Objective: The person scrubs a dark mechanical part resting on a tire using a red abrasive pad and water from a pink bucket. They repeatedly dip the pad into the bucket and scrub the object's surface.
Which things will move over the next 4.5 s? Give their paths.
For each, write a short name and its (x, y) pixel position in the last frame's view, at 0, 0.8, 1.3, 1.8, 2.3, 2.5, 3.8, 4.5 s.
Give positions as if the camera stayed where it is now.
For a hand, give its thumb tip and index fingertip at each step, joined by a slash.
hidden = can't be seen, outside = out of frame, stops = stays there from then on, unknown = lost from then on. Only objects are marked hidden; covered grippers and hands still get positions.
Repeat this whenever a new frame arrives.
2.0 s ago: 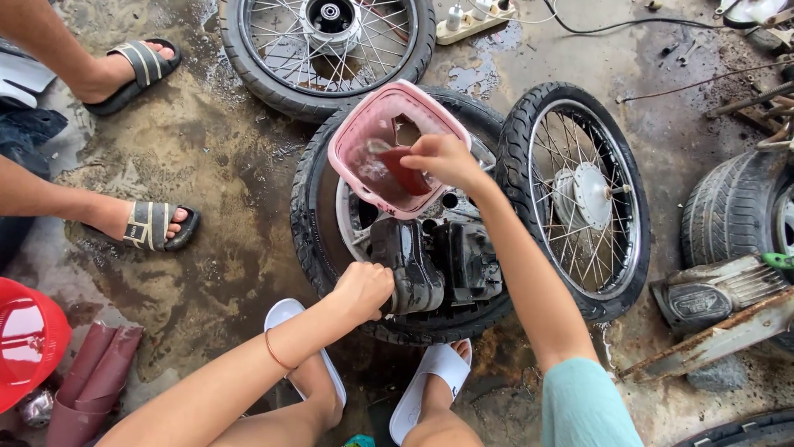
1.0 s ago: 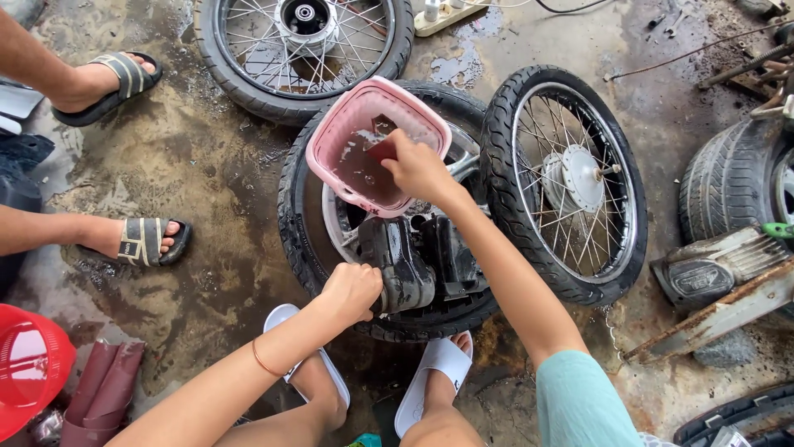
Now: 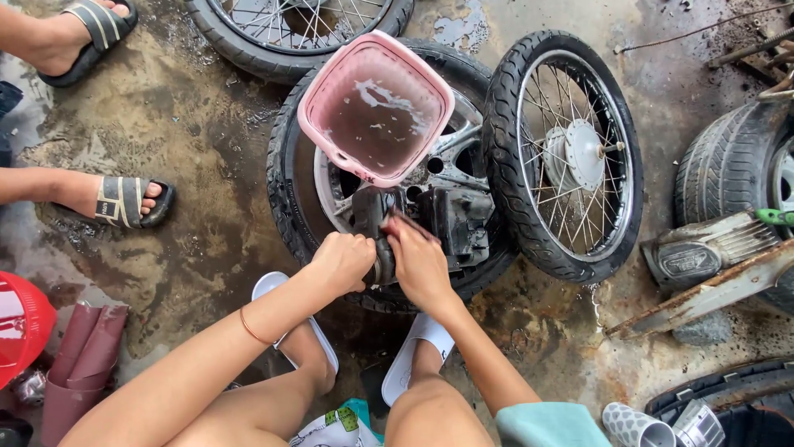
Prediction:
red sandpaper pad: (413, 226) (421, 239) (413, 209) (419, 229) (428, 256) (426, 249) (454, 244) (439, 229)
left hand: (357, 286)/(361, 254) (358, 288)/(363, 255) (356, 290)/(364, 253) (359, 291)/(365, 252) (362, 290)/(362, 252) (359, 290)/(360, 252) (355, 287)/(361, 244) (449, 236)/(444, 199)
right hand: (388, 236)/(389, 220) (403, 254)/(402, 243) (394, 221)/(399, 217) (396, 245)/(398, 234) (407, 275)/(410, 258) (403, 268)/(406, 245) (462, 229)/(453, 223) (446, 224)/(451, 209)

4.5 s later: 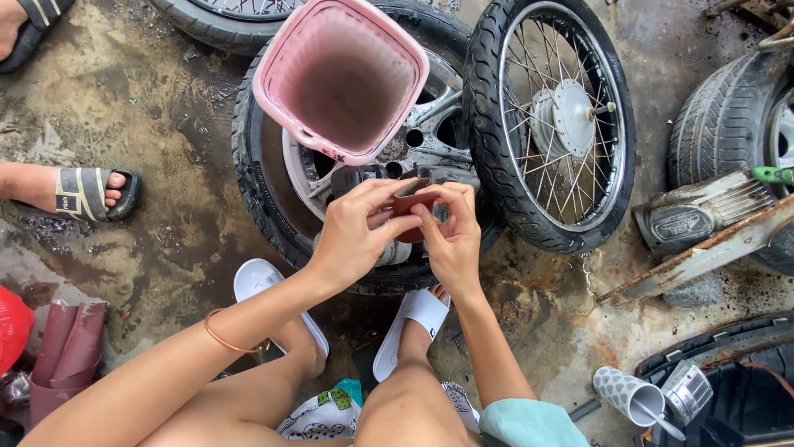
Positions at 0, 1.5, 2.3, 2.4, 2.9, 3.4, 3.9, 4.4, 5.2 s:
red sandpaper pad: (411, 211) (381, 198) (365, 219) (374, 235) (371, 232) (379, 222) (387, 242) (383, 216) (382, 199)
left hand: (420, 219)/(414, 178) (344, 274)/(345, 228) (354, 275)/(339, 243) stops
right hand: (419, 205)/(424, 188) (396, 227)/(378, 189) (376, 244)/(371, 201) (388, 264)/(378, 224) (387, 258)/(377, 224) (385, 245)/(379, 216) (394, 271)/(384, 239) (392, 235)/(380, 206) (383, 227)/(383, 190)

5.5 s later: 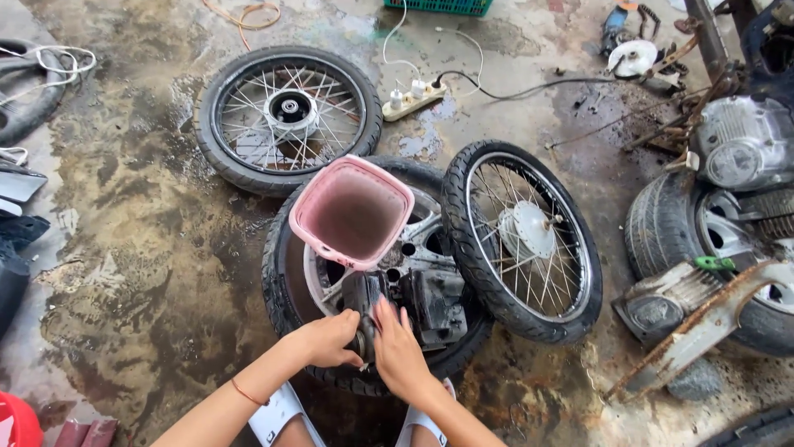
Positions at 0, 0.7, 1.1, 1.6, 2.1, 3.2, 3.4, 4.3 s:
red sandpaper pad: (377, 312) (386, 323) (386, 324) (381, 315) (432, 301) (388, 318) (373, 301) (385, 314)
right hand: (378, 333)/(381, 299) (388, 341)/(388, 313) (390, 342)/(388, 318) (383, 331)/(379, 313) (442, 319)/(434, 300) (390, 345)/(383, 318) (375, 316)/(373, 292) (384, 334)/(380, 312)

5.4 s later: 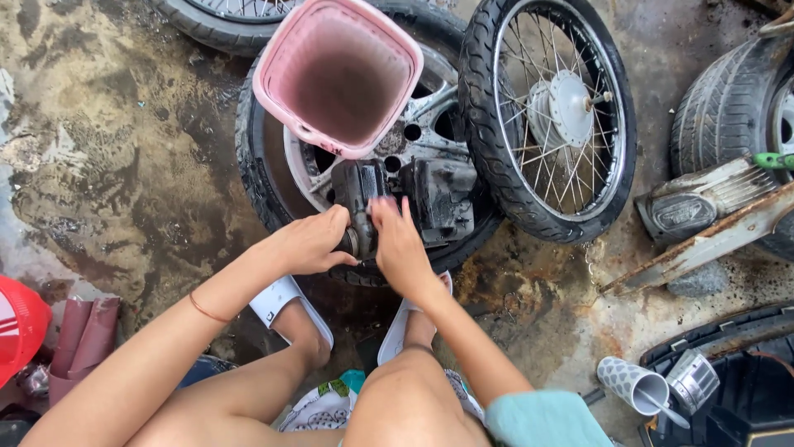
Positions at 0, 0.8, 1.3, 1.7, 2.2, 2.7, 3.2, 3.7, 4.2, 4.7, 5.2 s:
red sandpaper pad: (378, 205) (375, 191) (363, 165) (370, 190) (368, 189) (366, 175) (366, 172) (365, 180) (367, 201) (370, 206) (363, 192)
left hand: (353, 262)/(343, 228) (353, 261)/(344, 228) (353, 262)/(340, 230) (354, 263)/(340, 231) (353, 265)/(341, 231) (353, 264)/(339, 231) (354, 265)/(340, 231) (352, 266)/(342, 224) (348, 261)/(342, 230) (337, 248)/(343, 235) (335, 247)/(340, 233)
right hand: (379, 224)/(374, 211) (379, 207)/(372, 199) (363, 183)/(366, 179) (369, 205)/(375, 204) (366, 204)/(369, 197) (360, 192)/(365, 184) (362, 189)/(364, 180) (361, 200)/(360, 190) (368, 219)/(361, 208) (370, 225)/(367, 202) (361, 211)/(357, 191)

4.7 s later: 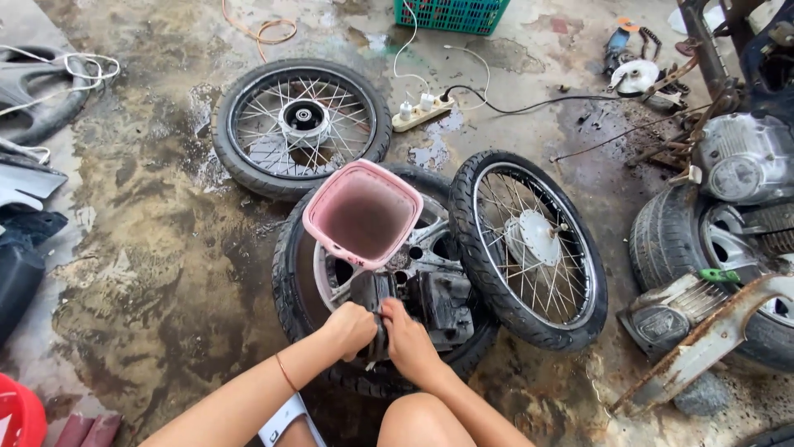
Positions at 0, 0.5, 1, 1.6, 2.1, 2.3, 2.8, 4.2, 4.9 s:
red sandpaper pad: (387, 304) (382, 293) (382, 290) (380, 280) (381, 276) (389, 315) (386, 307) (381, 278) (382, 274)
right hand: (388, 320)/(384, 301) (381, 308)/(377, 293) (379, 302)/(377, 291) (380, 289)/(380, 279) (380, 288)/(382, 279) (389, 330)/(387, 317) (385, 320)/(383, 307) (382, 290)/(378, 275) (380, 285)/(381, 268)

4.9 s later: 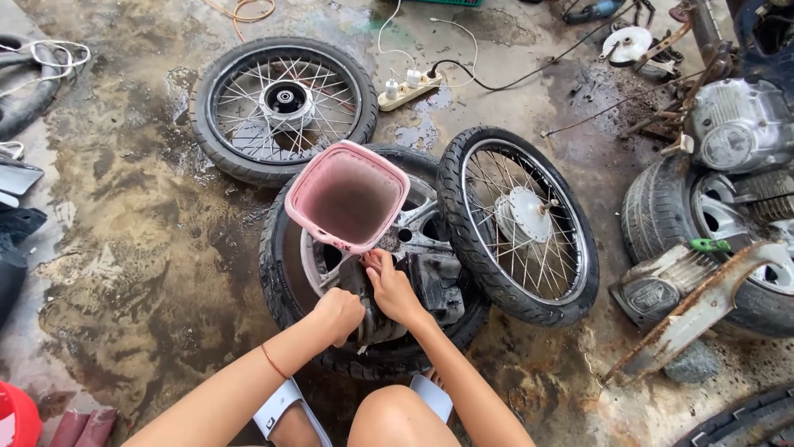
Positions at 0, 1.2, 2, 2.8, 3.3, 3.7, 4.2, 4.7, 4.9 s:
red sandpaper pad: (370, 257) (369, 292) (365, 265) (369, 296) (370, 297) (370, 265) (369, 268) (369, 275) (370, 294)
right hand: (367, 269)/(368, 251) (370, 302)/(371, 290) (363, 281)/(364, 271) (373, 308)/(368, 297) (374, 309)/(368, 298) (367, 274)/(365, 269) (369, 280)/(367, 271) (368, 288)/(366, 279) (371, 306)/(368, 295)

